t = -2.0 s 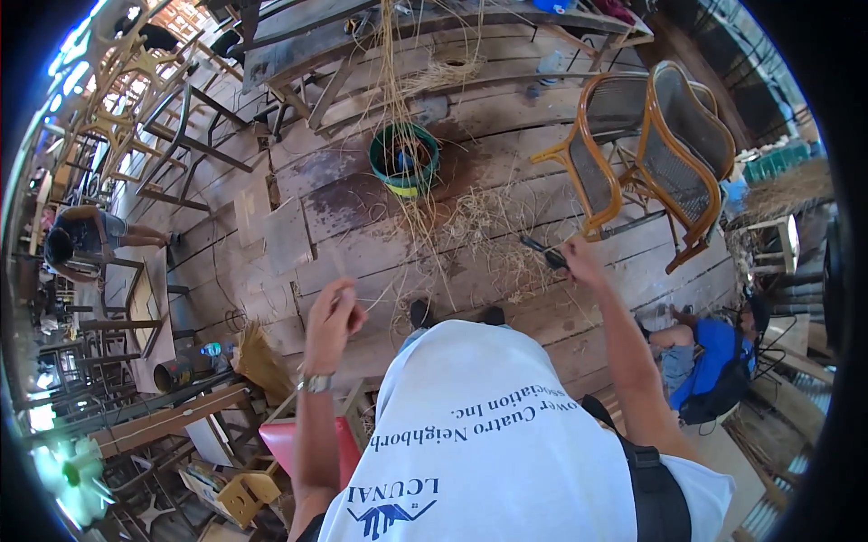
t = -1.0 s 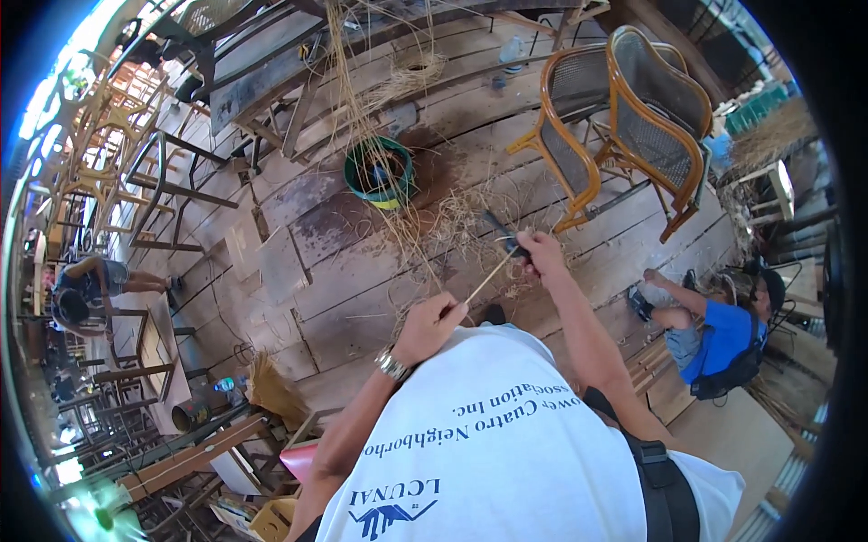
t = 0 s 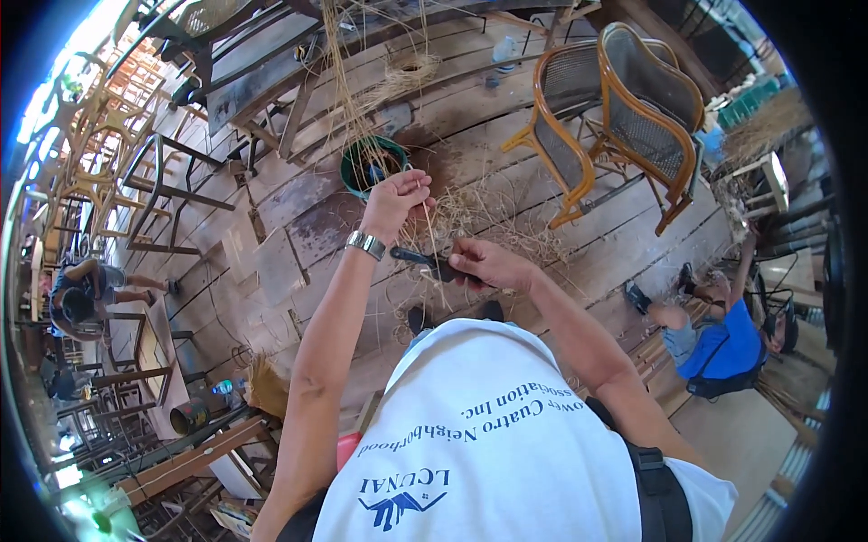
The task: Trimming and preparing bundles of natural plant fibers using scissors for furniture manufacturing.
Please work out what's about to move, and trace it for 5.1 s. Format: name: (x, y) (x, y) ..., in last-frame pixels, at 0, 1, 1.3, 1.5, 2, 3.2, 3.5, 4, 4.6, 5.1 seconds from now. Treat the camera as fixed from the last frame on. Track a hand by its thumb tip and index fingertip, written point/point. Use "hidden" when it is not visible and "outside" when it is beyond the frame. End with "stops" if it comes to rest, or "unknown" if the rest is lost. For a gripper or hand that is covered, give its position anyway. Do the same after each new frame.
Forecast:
black-handled cutting tool: (427, 262) (417, 259) (557, 166) (496, 173) (424, 255) (501, 163) (417, 266) (414, 253) (467, 178) (436, 221)
thin rattan strand: (433, 241) (432, 255) (519, 191) (483, 207) (429, 275) (441, 271) (427, 286) (422, 275) (439, 281) (423, 274)
left hand: (425, 188)/(424, 175) (426, 277)/(425, 293) (315, 403)/(315, 412) (334, 371)/(331, 367) (423, 285)/(414, 298) (369, 375)/(371, 381) (416, 321)/(393, 303) (418, 288)/(420, 303) (369, 389)/(353, 381) (399, 315)/(402, 326)
right hand: (451, 258)/(459, 269) (432, 251)/(443, 263) (551, 159)/(553, 174) (509, 174)/(514, 189) (436, 246)/(444, 257) (506, 164)/(509, 176) (429, 259)/(442, 264) (422, 250)/(434, 259) (479, 176)/(486, 190) (450, 218)/(459, 227)

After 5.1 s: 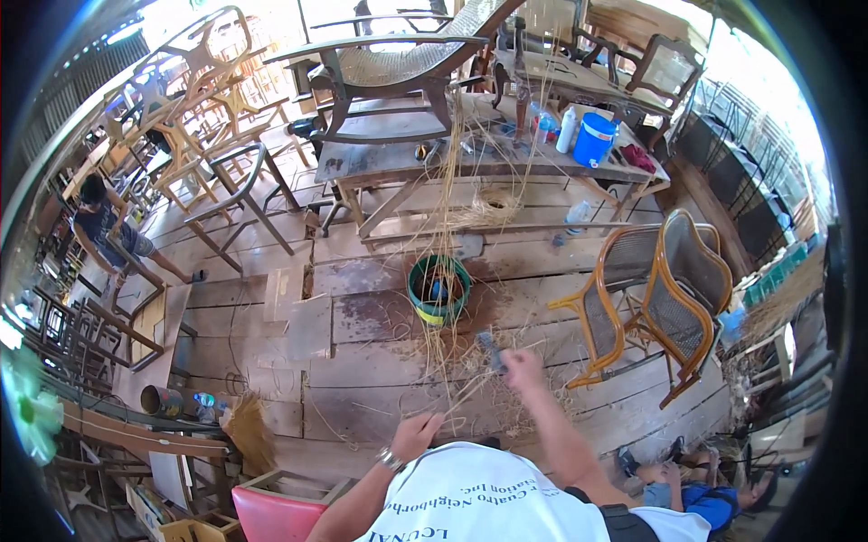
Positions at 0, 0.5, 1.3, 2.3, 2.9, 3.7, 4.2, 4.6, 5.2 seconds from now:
black-handled cutting tool: (492, 354) (461, 366) (611, 354) (454, 383) (557, 381) (582, 309) (489, 308) (559, 292) (602, 322)
thin rattan strand: (468, 393) (457, 400) (457, 410) (464, 401) (443, 419) (404, 279) (461, 321) (503, 338) (544, 277)
left hand: (437, 419)/(433, 429) (441, 422)/(433, 413) (306, 408)/(309, 418) (464, 417)/(464, 417) (340, 430)/(341, 431) (366, 279)/(362, 282) (413, 316)/(406, 319) (453, 370)/(459, 373) (509, 297)/(506, 309)
right hand: (505, 354)/(508, 365) (477, 366)/(481, 376) (615, 341)/(610, 353) (468, 384)/(474, 391) (568, 382)/(574, 387) (591, 314)/(586, 323) (501, 304)/(500, 314) (572, 300)/(564, 313) (607, 327)/(601, 336)

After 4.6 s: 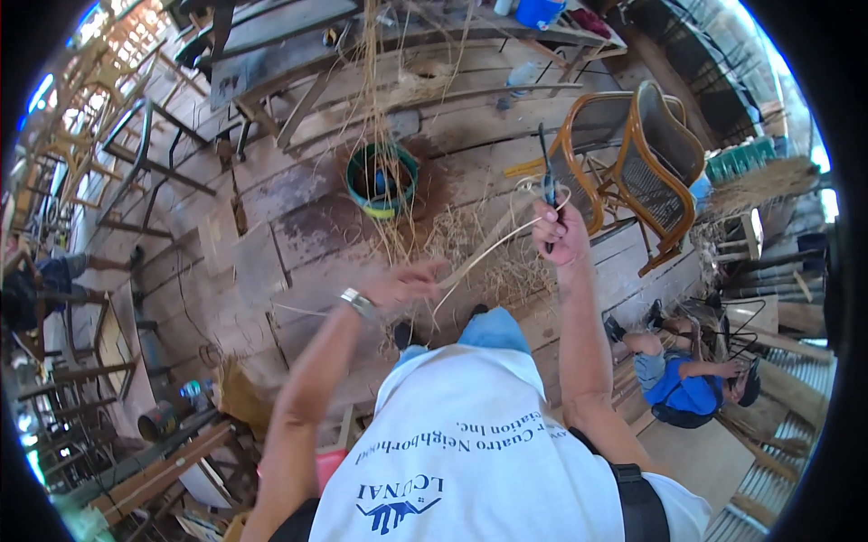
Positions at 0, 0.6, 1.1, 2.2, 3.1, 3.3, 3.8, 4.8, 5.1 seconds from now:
black-handled cutting tool: (549, 183) (584, 202) (579, 316) hidden hidden hidden (540, 218) (431, 278) (418, 276)
thin rattan strand: (491, 247) (573, 138) outside outside outside outside stops
left hand: (438, 293)/(444, 291) (486, 193)/(485, 207) outside outside (477, 77)/(464, 77) (505, 155)/(492, 148) (545, 219)/(546, 199) (424, 263)/(422, 258) (394, 254)/(390, 252)
right hand: (565, 192)/(559, 209) (590, 209)/(585, 218) (590, 305)/(590, 318) (580, 233)/(579, 247) (581, 259)/(582, 273) (577, 250)/(579, 263) (537, 206)/(537, 213) (435, 274)/(438, 283) (481, 271)/(486, 252)

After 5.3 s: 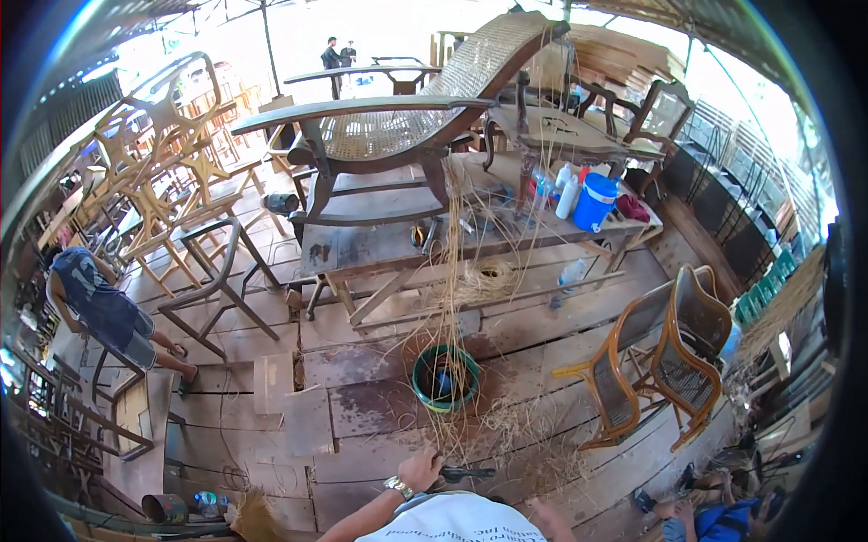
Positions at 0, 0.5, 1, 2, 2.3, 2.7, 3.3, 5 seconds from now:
black-handled cutting tool: (464, 473) (473, 474) (480, 478) (496, 494) (495, 496) (489, 483) (506, 481) (579, 516)
left hand: (438, 460)/(432, 456) (448, 460)/(440, 458) (473, 456)/(466, 452) (479, 473)/(471, 468) (479, 473)/(471, 468) (488, 460)/(480, 457) (500, 479)/(501, 474) unknown
right hand: (529, 503)/(536, 496) (530, 491)/(543, 470) (479, 473)/(482, 478) (534, 452)/(532, 456) (538, 464)/(543, 458) (494, 477)/(499, 478) (514, 472)/(509, 477) (582, 511)/(579, 522)

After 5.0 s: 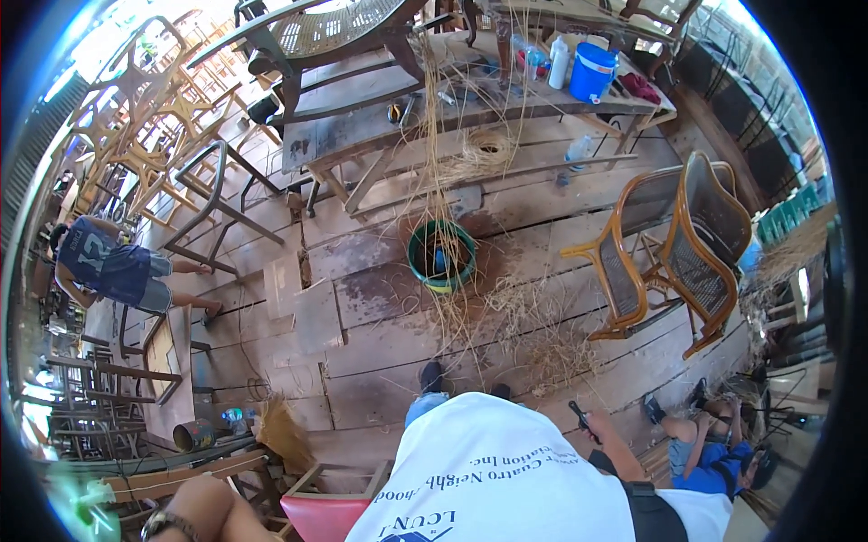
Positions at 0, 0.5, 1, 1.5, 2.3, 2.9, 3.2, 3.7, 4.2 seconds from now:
black-handled cutting tool: (583, 419) (571, 407) (555, 392) (542, 439) (512, 378) (527, 402) (528, 396) (529, 384) (524, 367)
thin rattan strand: hidden hidden hidden hidden (448, 266) (410, 314) (404, 334) (522, 398) (488, 394)
right hand: (588, 414)/(583, 426) (577, 401)/(576, 410) (560, 394)/(562, 401) (548, 436)/(547, 444) (522, 383)/(524, 393) (525, 395)/(529, 390) (568, 501)/(573, 500) (543, 396)/(543, 400) (540, 374)/(544, 379)

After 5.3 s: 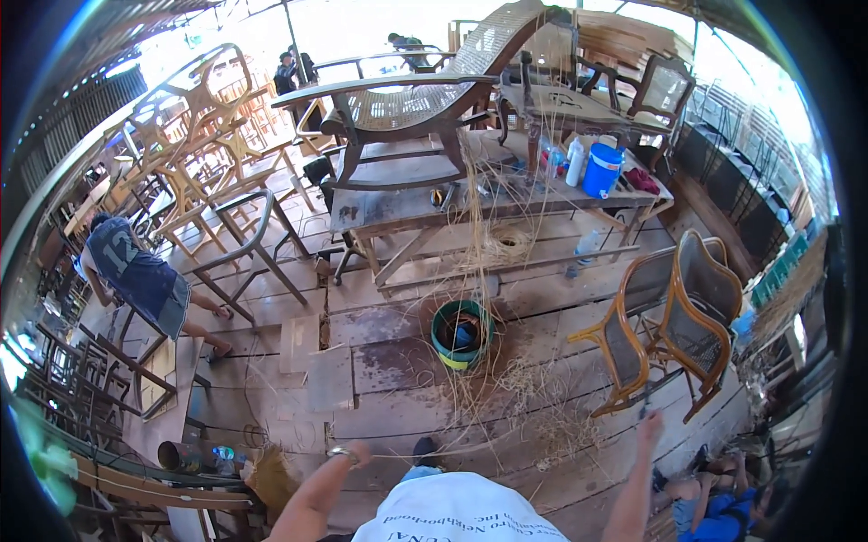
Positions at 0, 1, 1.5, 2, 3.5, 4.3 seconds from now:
black-handled cutting tool: (646, 404) (613, 424) (613, 428) (572, 436) (500, 420) (550, 405)
thin rattan strand: (488, 444) (478, 454) (465, 470) (471, 416) (517, 422) (505, 426)
left hand: (367, 462)/(359, 462) (349, 452)/(347, 454) (316, 476)/(308, 473) (444, 406)/(442, 404) (501, 442)/(491, 450) (391, 477)/(378, 454)
right hand: (650, 413)/(648, 416) (622, 421)/(623, 429) (624, 430)/(623, 436) (581, 428)/(580, 436) (508, 429)/(508, 441) (559, 405)/(558, 418)

